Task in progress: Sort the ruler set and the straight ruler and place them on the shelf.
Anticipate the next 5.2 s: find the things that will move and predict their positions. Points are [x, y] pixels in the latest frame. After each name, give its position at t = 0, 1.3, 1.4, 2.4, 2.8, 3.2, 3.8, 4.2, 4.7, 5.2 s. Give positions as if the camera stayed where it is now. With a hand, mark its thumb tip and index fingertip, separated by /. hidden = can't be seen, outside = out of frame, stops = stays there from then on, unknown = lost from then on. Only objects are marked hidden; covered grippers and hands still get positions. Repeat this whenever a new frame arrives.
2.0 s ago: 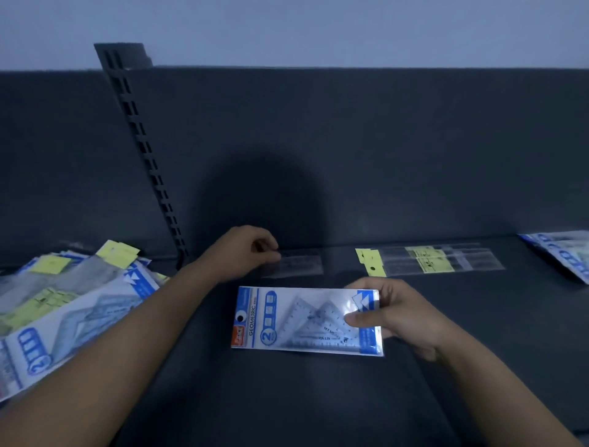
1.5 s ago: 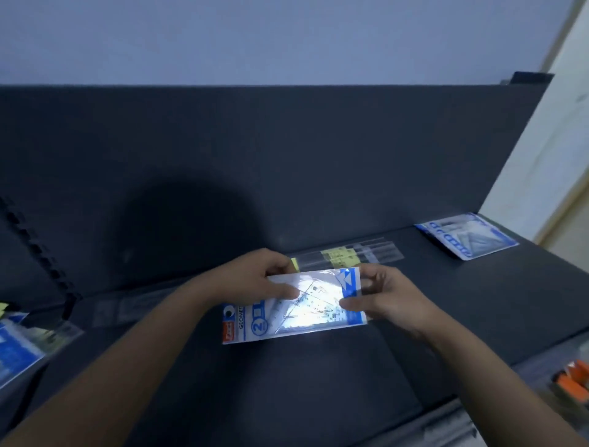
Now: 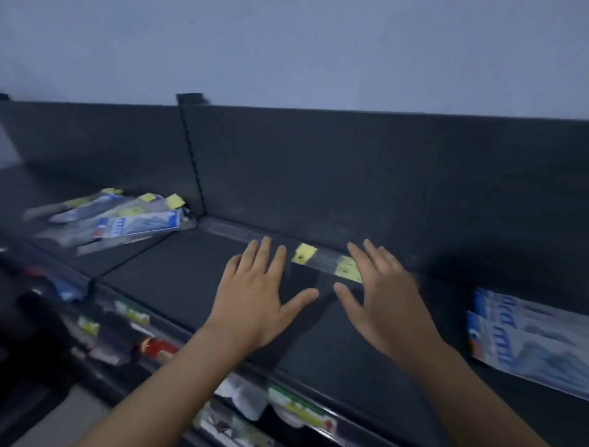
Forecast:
straight ruler with yellow label: hidden [57, 196] [65, 199] [62, 181] [80, 168] [148, 228] [264, 275] [329, 257] [361, 283] [348, 277]
blue and white ruler set pack: hidden [78, 206] [78, 206] [83, 196] [91, 196] [137, 243] [304, 273] [409, 293] [476, 282] [494, 316]
left hand: [315, 288]/[283, 234] [52, 208]/[54, 203] [55, 206]/[58, 202] [69, 174]/[75, 170] [84, 160]/[82, 163] [154, 219]/[149, 203] [248, 266]/[257, 262] [318, 247]/[321, 250] [338, 264]/[344, 261] [470, 296]/[468, 290]
right hand: [335, 281]/[349, 237] [78, 204]/[87, 194] [81, 202]/[88, 193] [99, 186]/[102, 183] [93, 205]/[105, 202] [130, 250]/[157, 249] [296, 286]/[324, 288] [438, 304]/[441, 304] [521, 306]/[526, 305] [556, 335]/[560, 325]

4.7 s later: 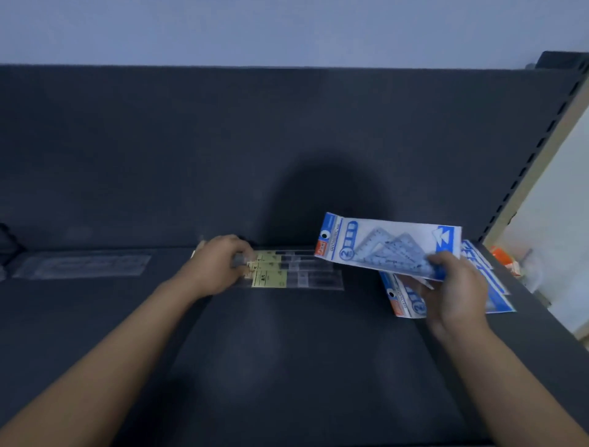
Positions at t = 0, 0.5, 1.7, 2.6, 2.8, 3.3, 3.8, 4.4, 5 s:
straight ruler with yellow label: [279, 278] [264, 278] stops
blue and white ruler set pack: [388, 246] [411, 275] hidden hidden hidden hidden hidden hidden [460, 306]
straight ruler with yellow label: hidden hidden hidden hidden hidden outside outside outside [148, 279]
blue and white ruler set pack: outside outside outside outside outside outside outside outside [136, 308]
left hand: [248, 265]/[254, 259] [386, 261]/[382, 255] [32, 439]/outside outside outside outside outside outside [90, 276]/[84, 254]
right hand: [426, 257]/[433, 257] [455, 274]/[460, 266] [61, 402]/[66, 337] outside outside outside outside outside [171, 307]/[191, 289]

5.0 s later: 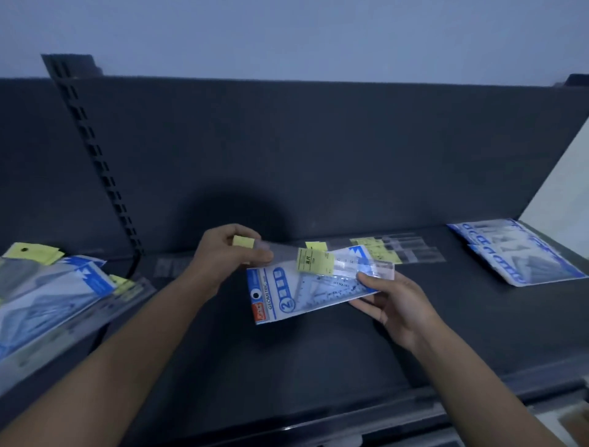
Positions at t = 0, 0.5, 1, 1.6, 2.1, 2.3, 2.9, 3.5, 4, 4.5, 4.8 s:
straight ruler with yellow label: [315, 261] [362, 244] [387, 252] [380, 262] stops
blue and white ruler set pack: [313, 286] [380, 286] [451, 277] [545, 271] stops
left hand: [272, 261]/[260, 244] [347, 241]/[353, 243] [400, 245]/[396, 243] [532, 260]/[512, 255] [528, 254]/[496, 247] [527, 253]/[479, 240] [238, 422]/[139, 387] outside outside outside outside
right hand: [355, 278]/[354, 266] [412, 288]/[408, 281] [479, 279]/[472, 269] [567, 274]/[560, 255] [557, 264]/[539, 238] [532, 259]/[514, 235] [266, 382]/[243, 327] outside outside outside outside

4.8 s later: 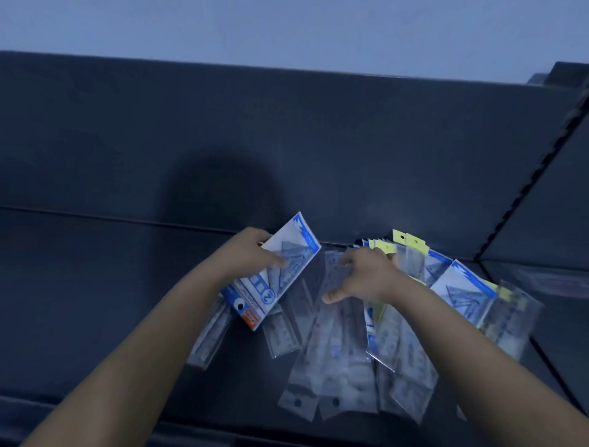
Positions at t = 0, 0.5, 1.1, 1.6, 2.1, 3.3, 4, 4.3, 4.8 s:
blue and white ruler set pack: [273, 270] [385, 232] [569, 289] outside outside outside hidden hidden hidden
straight ruler in clear sleeve: [318, 332] [441, 288] outside outside hidden [582, 292] stops
left hand: [284, 262]/[281, 260] [389, 226]/[386, 225] [542, 276]/[536, 282] [565, 277]/[561, 283] outside outside outside outside [454, 325]/[412, 274]
right hand: [318, 296]/[339, 269] [496, 278]/[496, 267] outside outside outside outside outside outside [459, 349]/[435, 293]

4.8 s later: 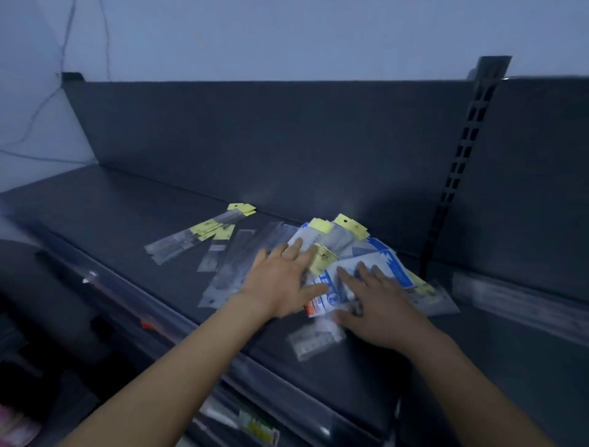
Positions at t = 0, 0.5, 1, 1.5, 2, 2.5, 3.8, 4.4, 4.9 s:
blue and white ruler set pack: [359, 281] [359, 281] [296, 266] [309, 266] [343, 267] [333, 277] hidden hidden hidden
blue and white ruler set pack: hidden hidden [259, 212] [259, 212] [273, 226] [270, 206] outside hidden outside
bunch of yellow-label straight rulers: [322, 253] [283, 233] [246, 224] [223, 226] stops
left hand: [328, 283]/[316, 240] [271, 243]/[281, 220] [241, 231]/[250, 211] [299, 240]/[283, 232] [311, 234]/[296, 232] [314, 202]/[303, 199] outside unknown
right hand: [331, 307]/[337, 262] [278, 272]/[289, 241] [303, 264]/[342, 252] [320, 263]/[340, 265] [361, 261]/[380, 254] [352, 274]/[377, 258] unknown

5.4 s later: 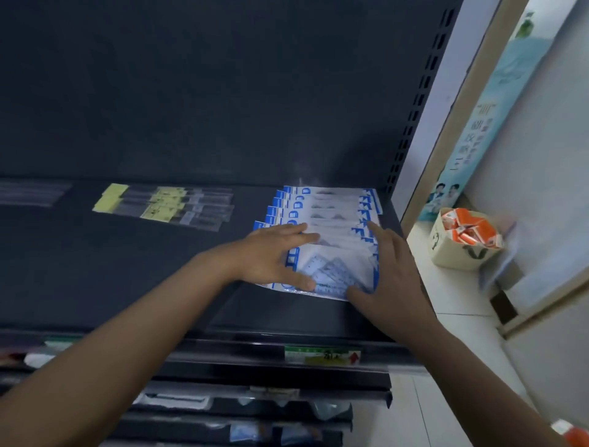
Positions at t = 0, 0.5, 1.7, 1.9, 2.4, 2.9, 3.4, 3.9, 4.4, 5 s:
blue and white ruler set pack: [322, 270] [323, 240] hidden hidden hidden hidden hidden hidden hidden hidden
left hand: [314, 285]/[321, 233] [318, 253]/[317, 202] outside outside outside outside outside outside outside outside
right hand: [347, 286]/[362, 227] [343, 246]/[345, 217] outside outside outside outside outside outside outside outside

